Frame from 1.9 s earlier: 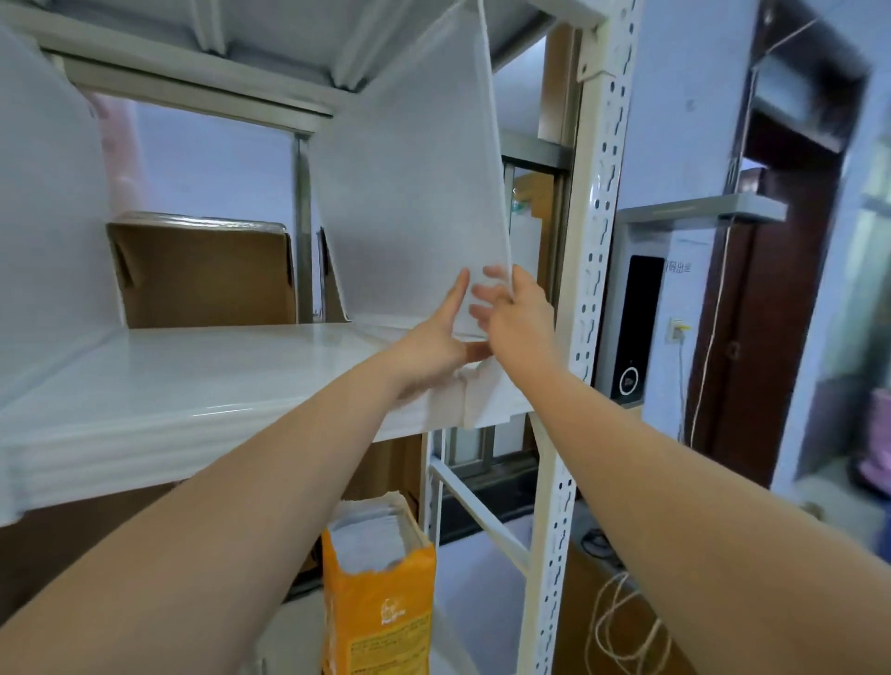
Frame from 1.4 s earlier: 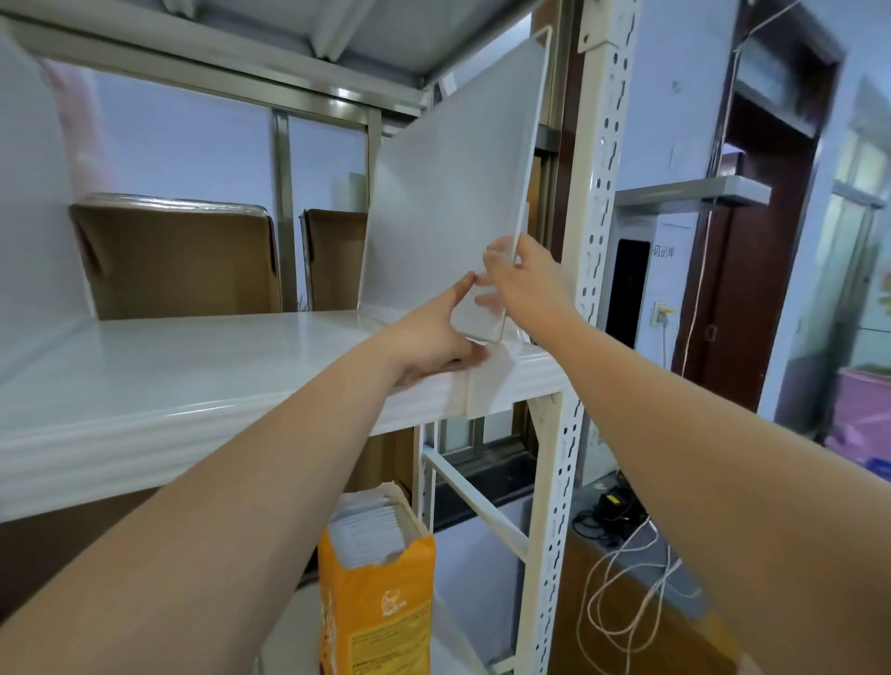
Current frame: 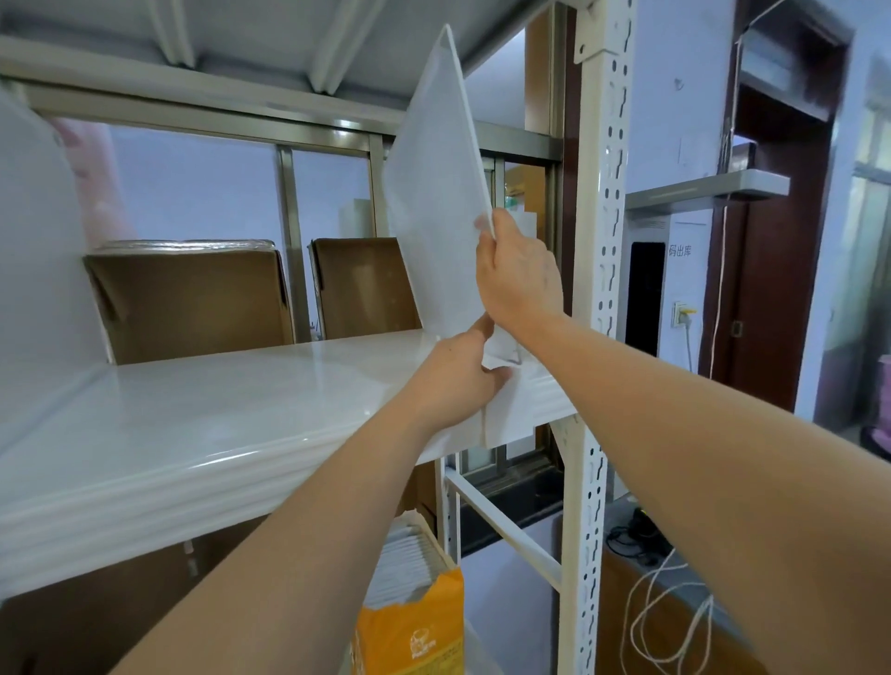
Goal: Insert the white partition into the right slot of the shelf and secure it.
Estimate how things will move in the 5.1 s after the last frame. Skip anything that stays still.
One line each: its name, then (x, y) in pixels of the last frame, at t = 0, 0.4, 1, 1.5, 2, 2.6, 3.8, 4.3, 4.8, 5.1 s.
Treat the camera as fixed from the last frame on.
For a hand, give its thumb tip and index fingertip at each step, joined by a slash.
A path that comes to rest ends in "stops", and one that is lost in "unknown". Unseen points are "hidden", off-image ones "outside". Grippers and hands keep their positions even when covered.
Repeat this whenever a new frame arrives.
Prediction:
white translucent partition panel: (443, 209) (466, 213) (459, 209) (438, 208) (450, 226) (442, 240) (447, 221) stops
left hand: (513, 364)/(499, 300) (517, 366)/(501, 301) (519, 364)/(497, 309) (514, 369)/(507, 359) (517, 389)/(505, 363) (519, 390)/(483, 314) (511, 390)/(496, 370) (506, 390)/(492, 386) (505, 388)/(480, 359) (509, 388)/(462, 316)
right hand: (487, 227)/(489, 225) (501, 224)/(499, 227) (491, 228)/(496, 220) (483, 232)/(484, 229) (499, 244)/(499, 242) (501, 265)/(497, 255) (485, 330)/(488, 349) (496, 360)/(492, 369) (492, 353)/(486, 357) (497, 355)/(490, 361)

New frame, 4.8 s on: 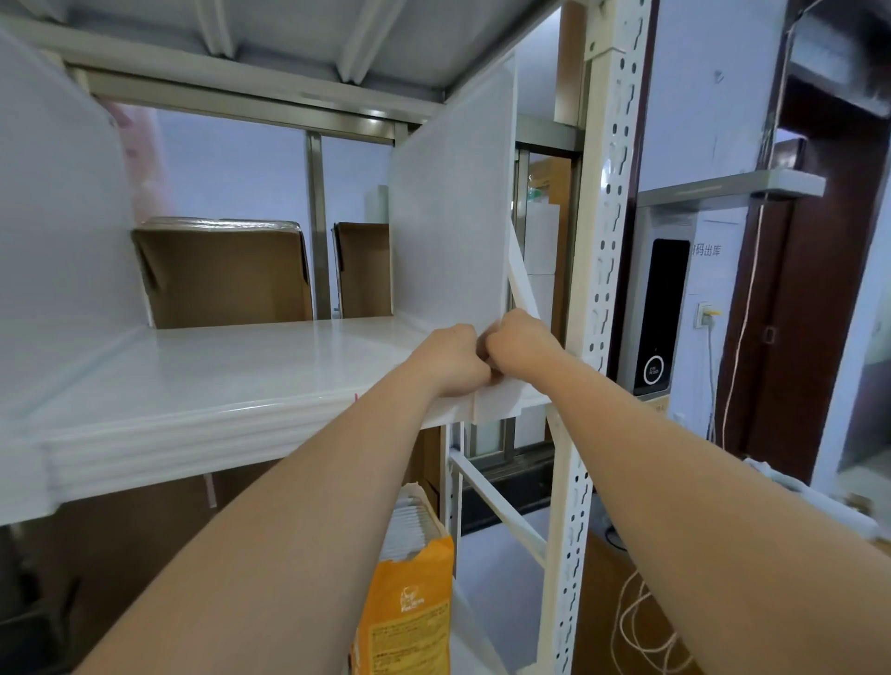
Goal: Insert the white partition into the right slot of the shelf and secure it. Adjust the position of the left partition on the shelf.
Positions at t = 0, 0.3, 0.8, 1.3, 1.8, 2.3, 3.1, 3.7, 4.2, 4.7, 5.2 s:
left hand: (497, 370)/(478, 342) (501, 370)/(464, 301) (474, 374)/(478, 323) (169, 379)/(205, 356) unknown
right hand: (489, 338)/(485, 341) (494, 340)/(489, 345) (477, 338)/(513, 283) (202, 407)/(156, 349) unknown

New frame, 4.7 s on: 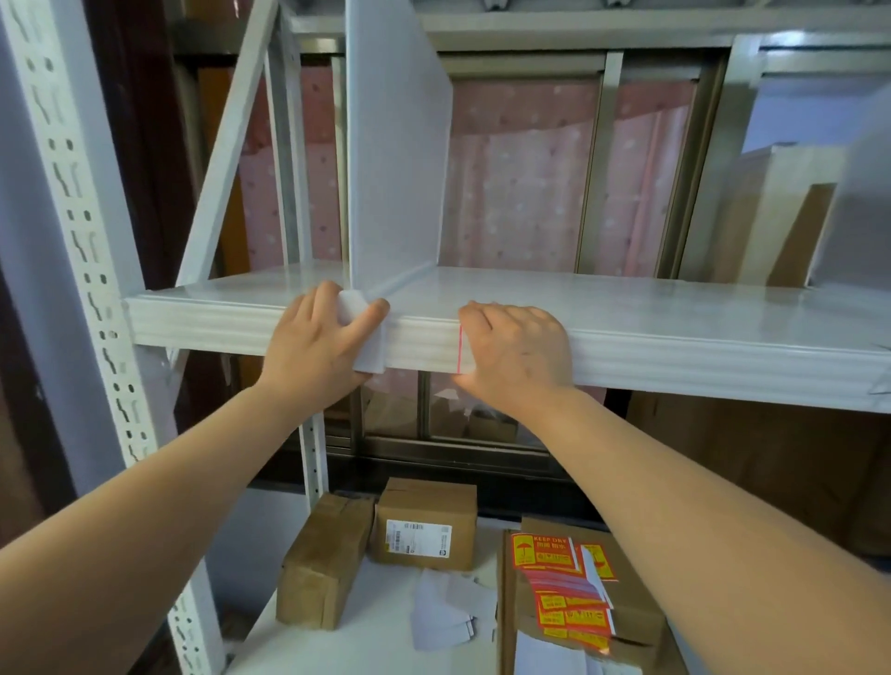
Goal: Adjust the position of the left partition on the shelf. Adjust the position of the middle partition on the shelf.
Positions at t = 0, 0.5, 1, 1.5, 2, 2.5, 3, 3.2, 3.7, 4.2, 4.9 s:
white translucent partition panel: (859, 202) (859, 202) (859, 202) (859, 202) (859, 202) (859, 202) (859, 202) (859, 202) (859, 202) outside outside
white translucent partition panel: (397, 146) (434, 153) (437, 166) (445, 171) (443, 179) (439, 159) (447, 161) stops
left hand: (363, 382)/(372, 305) (427, 371)/(427, 305) (438, 375)/(436, 304) (468, 363)/(451, 302) (463, 369)/(446, 302) (462, 373)/(452, 311) (609, 304)/(616, 290) (699, 313)/(708, 306) outside (890, 404)/outside (863, 399)/(852, 344)
right hand: (455, 369)/(472, 326) (446, 361)/(466, 317) (475, 359)/(471, 302) (470, 364)/(476, 319) (472, 373)/(481, 327) (481, 361)/(471, 304) (647, 296)/(617, 296) (743, 309)/(717, 320) outside outside outside

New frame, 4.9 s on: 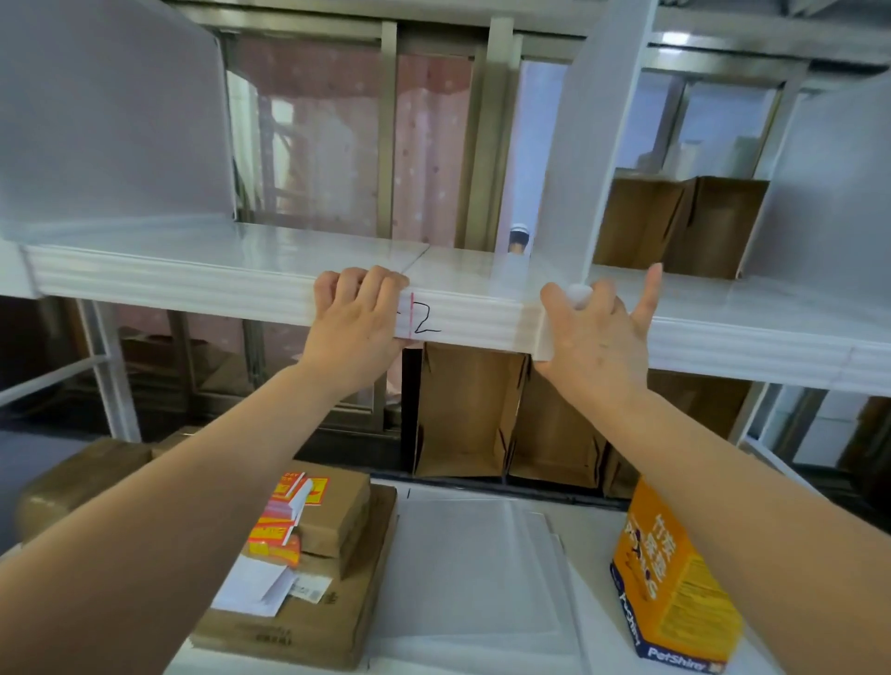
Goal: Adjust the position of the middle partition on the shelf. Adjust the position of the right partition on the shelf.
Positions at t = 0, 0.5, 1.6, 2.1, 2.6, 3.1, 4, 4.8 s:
white translucent partition panel: (828, 202) (828, 202) (828, 202) (828, 202) (828, 202) (828, 202) (828, 202) outside
white translucent partition panel: (585, 153) (486, 147) (481, 151) (482, 154) (478, 128) (465, 144) stops
left hand: (406, 332)/(390, 284) (410, 323)/(400, 288) (428, 341)/(399, 291) (430, 339)/(403, 286) (413, 312)/(411, 280) (631, 330)/(644, 331) outside (839, 394)/(866, 323)
right hand: (546, 354)/(552, 306) (441, 342)/(443, 293) (413, 344)/(427, 284) (426, 350)/(436, 293) (458, 353)/(447, 256) (618, 341)/(623, 308) outside outside

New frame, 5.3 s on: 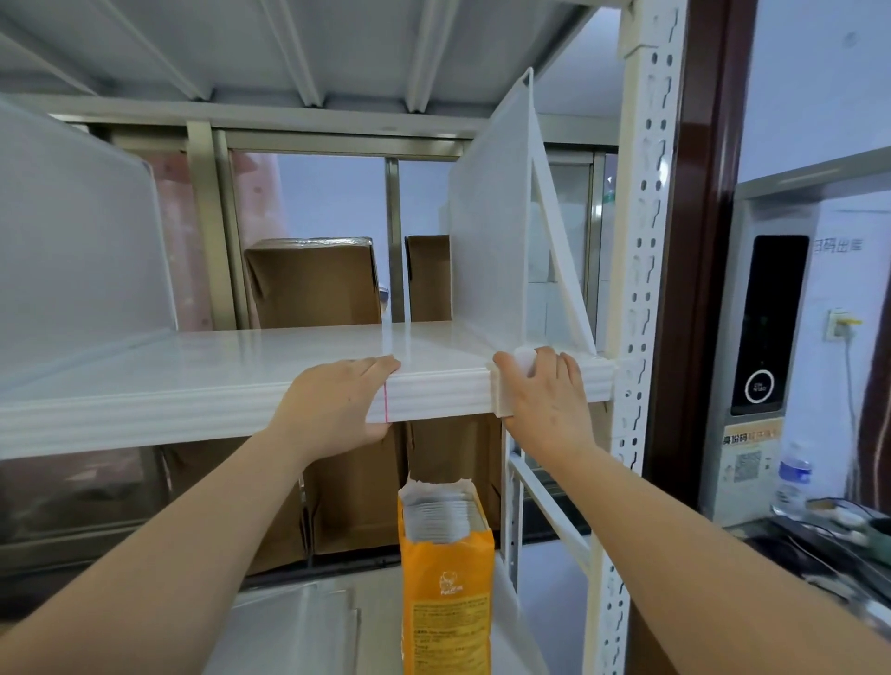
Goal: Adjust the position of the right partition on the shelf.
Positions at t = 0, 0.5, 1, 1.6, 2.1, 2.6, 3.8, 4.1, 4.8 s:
white translucent partition panel: (489, 225) (489, 223) (445, 221) (442, 219) (417, 221) (419, 218) (418, 217) (413, 228) (401, 233)
left hand: (399, 414)/(404, 349) (401, 413)/(400, 348) (405, 409)/(402, 344) (412, 408)/(405, 343) (397, 418)/(400, 350) (371, 410)/(368, 355) (371, 418)/(365, 362) (373, 412)/(371, 360) (367, 410)/(364, 365)
right hand: (517, 404)/(501, 359) (498, 405)/(495, 351) (458, 417)/(453, 369) (440, 410)/(436, 360) (411, 423)/(401, 358) (430, 424)/(413, 347) (433, 421)/(458, 363) (431, 423)/(452, 368) (420, 421)/(445, 362)

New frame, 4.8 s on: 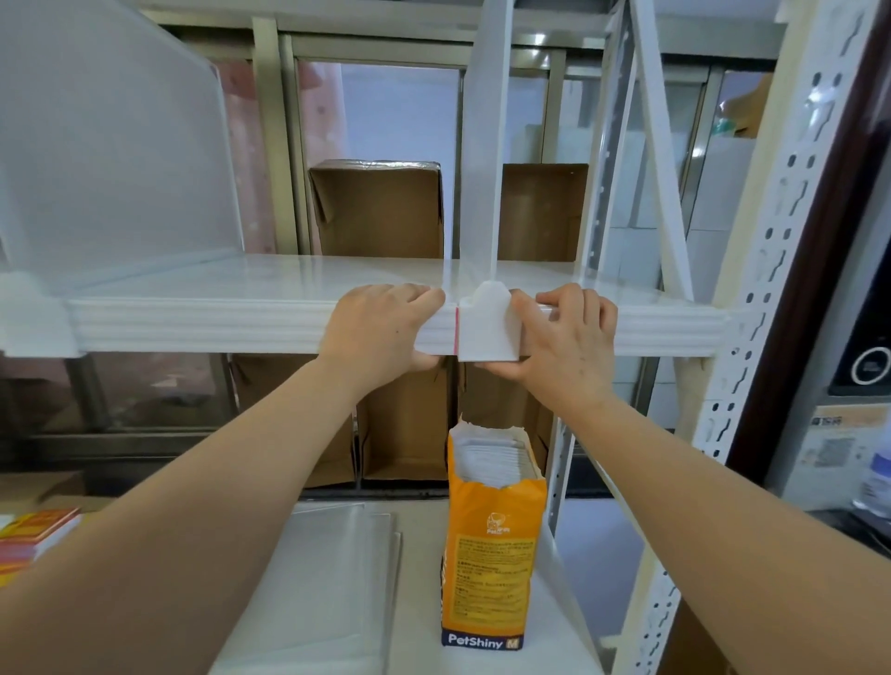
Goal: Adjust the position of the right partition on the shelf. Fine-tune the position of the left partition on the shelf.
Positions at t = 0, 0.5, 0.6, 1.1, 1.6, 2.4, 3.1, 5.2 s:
white translucent partition panel: (484, 146) (485, 150) (484, 155) (486, 163) (478, 133) (189, 118) hidden hidden
white translucent partition panel: hidden hidden hidden hidden outside outside outside (7, 120)
left hand: (433, 342)/(433, 294) (432, 346)/(432, 299) (435, 344)/(435, 294) (434, 344)/(432, 296) (458, 330)/(439, 290) outside outside outside
right hand: (488, 360)/(522, 298) (479, 357)/(520, 298) (479, 356)/(519, 297) (477, 354)/(516, 294) (497, 354)/(519, 285) outside outside outside

